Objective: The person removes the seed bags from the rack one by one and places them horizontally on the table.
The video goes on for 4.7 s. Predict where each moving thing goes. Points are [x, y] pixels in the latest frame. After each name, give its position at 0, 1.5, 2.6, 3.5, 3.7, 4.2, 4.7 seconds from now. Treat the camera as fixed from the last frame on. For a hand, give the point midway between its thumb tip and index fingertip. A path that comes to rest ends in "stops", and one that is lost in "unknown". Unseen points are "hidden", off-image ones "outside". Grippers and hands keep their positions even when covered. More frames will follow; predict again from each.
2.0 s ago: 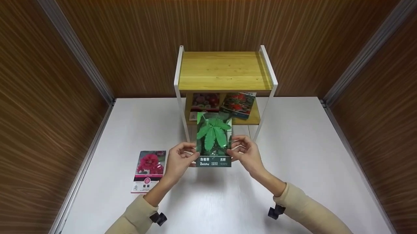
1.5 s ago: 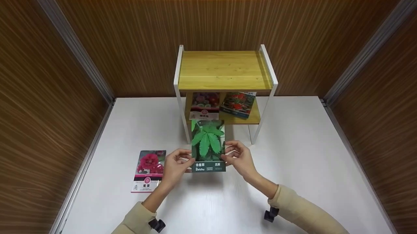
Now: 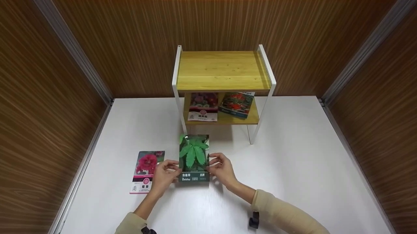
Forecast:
green seed bag with leaf picture: [194, 158] [186, 165] [182, 167] stops
left hand: [184, 165] [176, 172] stops
right hand: [212, 161] [203, 168] stops

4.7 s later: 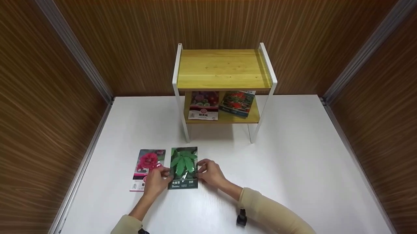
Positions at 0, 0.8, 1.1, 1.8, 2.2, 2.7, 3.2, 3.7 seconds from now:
left hand: [175, 172] [182, 160] [187, 154] [196, 138] [205, 131] [211, 124] [210, 122] [209, 120]
right hand: [201, 168] [207, 163] [210, 158] [217, 143] [218, 136] [218, 126] [217, 120] [216, 119]

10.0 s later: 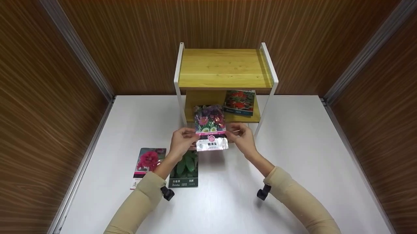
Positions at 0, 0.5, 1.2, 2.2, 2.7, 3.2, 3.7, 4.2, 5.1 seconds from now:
pink and white seed bag with multicolored flowers: [211, 127] [213, 128] [213, 128] [215, 134] [216, 139] [216, 145] [218, 149] [219, 153] [219, 160]
left hand: [202, 133] [203, 133] [204, 133] [206, 139] [206, 143] [207, 149] [209, 153] [209, 157] [210, 163]
right hand: [230, 128] [230, 130] [230, 130] [233, 135] [233, 139] [234, 146] [235, 151] [235, 153] [236, 160]

